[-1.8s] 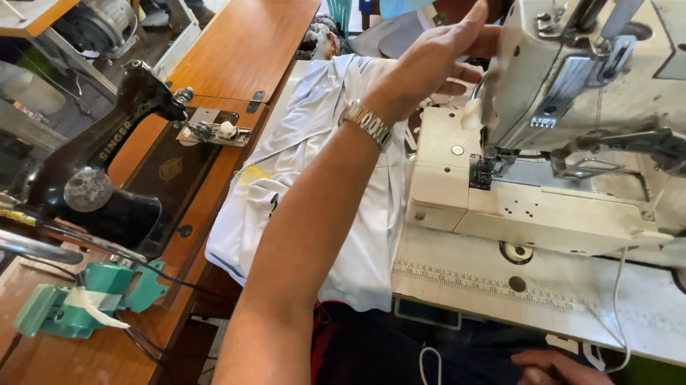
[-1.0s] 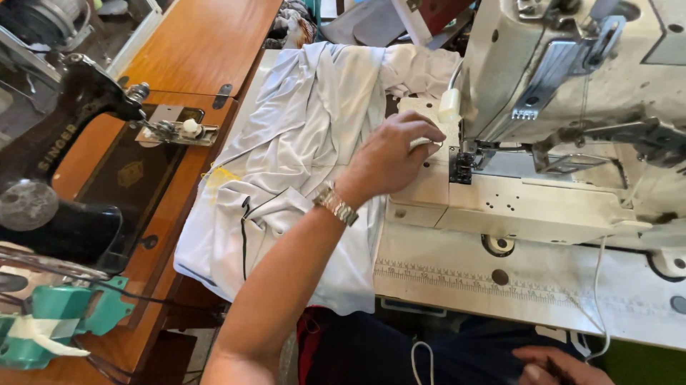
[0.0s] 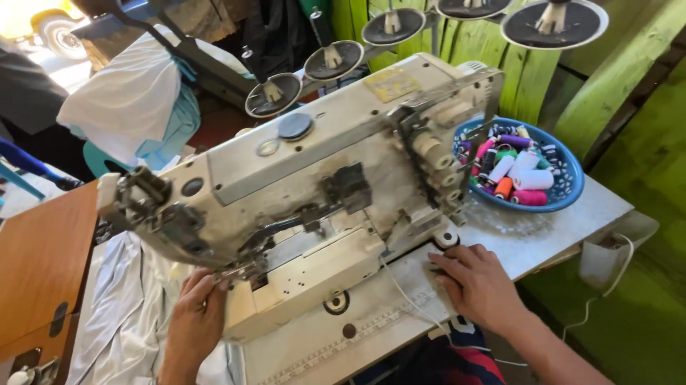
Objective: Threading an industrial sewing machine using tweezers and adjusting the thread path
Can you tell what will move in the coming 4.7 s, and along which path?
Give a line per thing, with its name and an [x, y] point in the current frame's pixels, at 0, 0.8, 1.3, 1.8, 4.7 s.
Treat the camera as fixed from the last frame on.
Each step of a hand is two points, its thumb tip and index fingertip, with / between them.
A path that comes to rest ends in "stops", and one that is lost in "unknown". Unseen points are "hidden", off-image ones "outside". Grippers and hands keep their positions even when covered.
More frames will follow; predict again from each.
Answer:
left hand: [222, 283]/[226, 294] [244, 247]/[254, 235] outside unknown

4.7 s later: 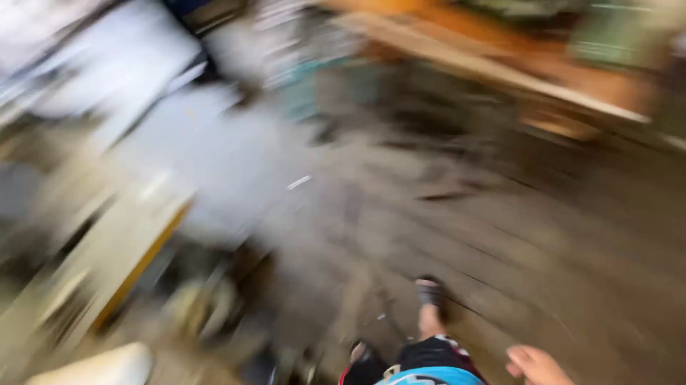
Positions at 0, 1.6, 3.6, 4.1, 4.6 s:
left hand: [307, 210]/[286, 200] [457, 320]/[460, 298] outside outside outside
right hand: [512, 352]/[508, 350] [613, 334]/[599, 335] unknown

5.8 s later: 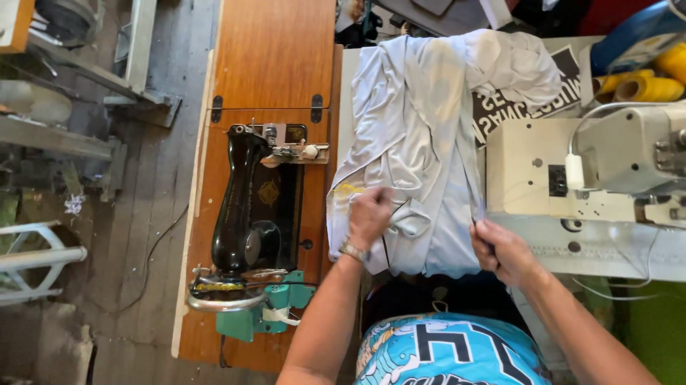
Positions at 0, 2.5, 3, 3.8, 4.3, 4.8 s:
curved metal tweezers: [382, 195] [414, 308] [454, 272] [560, 180] [568, 180] [568, 177]
dark thread snips: [479, 230] [606, 270] [610, 260] [602, 275] stops
left hand: [391, 194]/[393, 197] [418, 312]/[423, 314] [524, 247]/[545, 235] [541, 184]/[563, 178] [546, 182]/[567, 181] [552, 181]/[566, 178]
right hand: [477, 223]/[472, 231] [591, 277]/[590, 264] [599, 267]/[597, 257] [589, 279]/[590, 265] stops

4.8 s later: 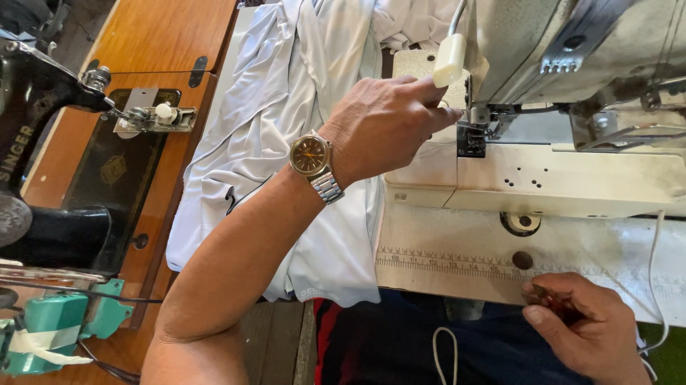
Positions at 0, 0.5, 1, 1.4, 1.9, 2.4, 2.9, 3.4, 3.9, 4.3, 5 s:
curved metal tweezers: [456, 110] [452, 108] [447, 105] [436, 111] [417, 138] [474, 131] [472, 153] [494, 322] [558, 193] [546, 157] [530, 156]
dark thread snips: [551, 301] [551, 300] [551, 302] [550, 303] [549, 299] [547, 303] [569, 303] [528, 301] [624, 222] [599, 181] [582, 185]
thin sewing thread: hidden hidden hidden hidden [445, 140] hidden hidden hidden [445, 133] [427, 119] [436, 131]
left hand: [431, 117]/[455, 114] [436, 116]/[460, 113] [427, 109]/[432, 105] [424, 116]/[440, 110] [438, 137]/[427, 138] [495, 125]/[462, 139] [491, 158]/[478, 146] [518, 344]/[563, 294] [425, 117]/[419, 130] [397, 109]/[395, 115] [409, 121]/[396, 130]
right hand: [529, 309]/[531, 286] [530, 309]/[532, 286] [530, 308]/[534, 286] [529, 307]/[533, 286] [528, 305]/[533, 280] [524, 309]/[534, 287] [543, 304]/[556, 297] [491, 303]/[491, 287] [577, 221]/[574, 192] [561, 170]/[561, 151] [548, 170]/[547, 154]

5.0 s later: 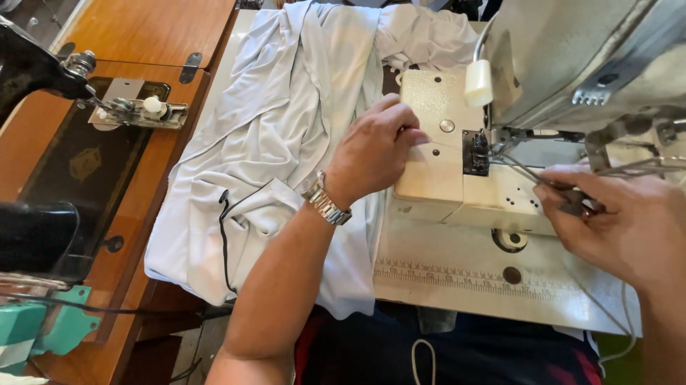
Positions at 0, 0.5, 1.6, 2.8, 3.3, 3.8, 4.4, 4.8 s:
curved metal tweezers: [531, 174] [531, 171] [516, 176] [534, 242] [543, 294] [563, 312] [493, 247] [506, 256]
dark thread snips: [577, 203] [571, 196] [570, 191] [569, 265] [569, 313] [597, 331] [534, 269] [559, 279]
thin sewing thread: hidden hidden hidden hidden hidden [501, 235] [504, 224] [511, 264]
left hand: [424, 134]/[410, 141] [416, 124]/[403, 134] [416, 127]/[408, 128] [510, 291]/[508, 291] [437, 210]/[471, 207] [496, 245]/[506, 252] [484, 235]/[485, 236] [517, 249]/[520, 246]
right hand: [547, 188]/[546, 174] [544, 185]/[546, 169] [556, 181]/[540, 177] [528, 264]/[514, 250] [520, 300]/[521, 313] [548, 319]/[542, 329] [512, 273]/[522, 248] [540, 300]/[532, 276]

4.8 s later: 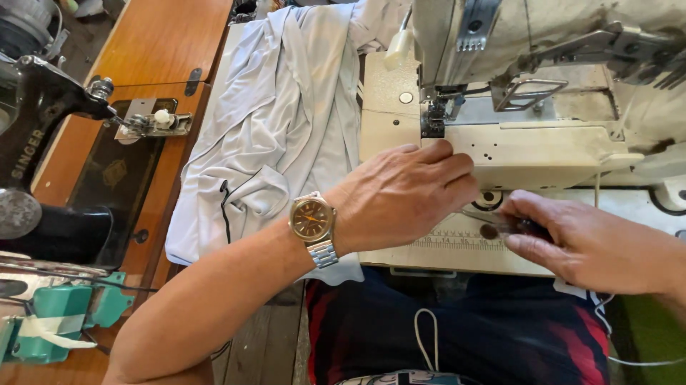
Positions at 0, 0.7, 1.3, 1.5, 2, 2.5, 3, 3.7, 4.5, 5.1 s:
curved metal tweezers: [491, 219] [471, 225] [491, 227] [491, 227] [491, 227] [490, 220] [549, 272] [492, 255] [468, 248] [466, 251]
dark thread snips: [521, 227] [490, 220] [499, 219] [543, 229] outside [530, 243] [572, 288] [503, 267] stops
thin sewing thread: [454, 209] hidden hidden hidden [436, 209] [433, 205] [423, 198] [433, 197] stops
left hand: [458, 195]/[460, 191] [470, 209]/[464, 205] [453, 192]/[460, 202] [444, 191]/[446, 200] [424, 274]/[416, 290] [421, 271]/[421, 282] [412, 227]/[414, 233] [419, 232]/[422, 236] [432, 236]/[437, 241] [432, 237]/[437, 244]
right hand: [501, 246]/[499, 228] [469, 239]/[477, 234] [486, 235]/[479, 218] [522, 247]/[506, 224] outside [535, 255]/[525, 221] [559, 293]/[536, 290] [497, 252]/[472, 249] [474, 264]/[466, 250] [473, 267]/[466, 258]

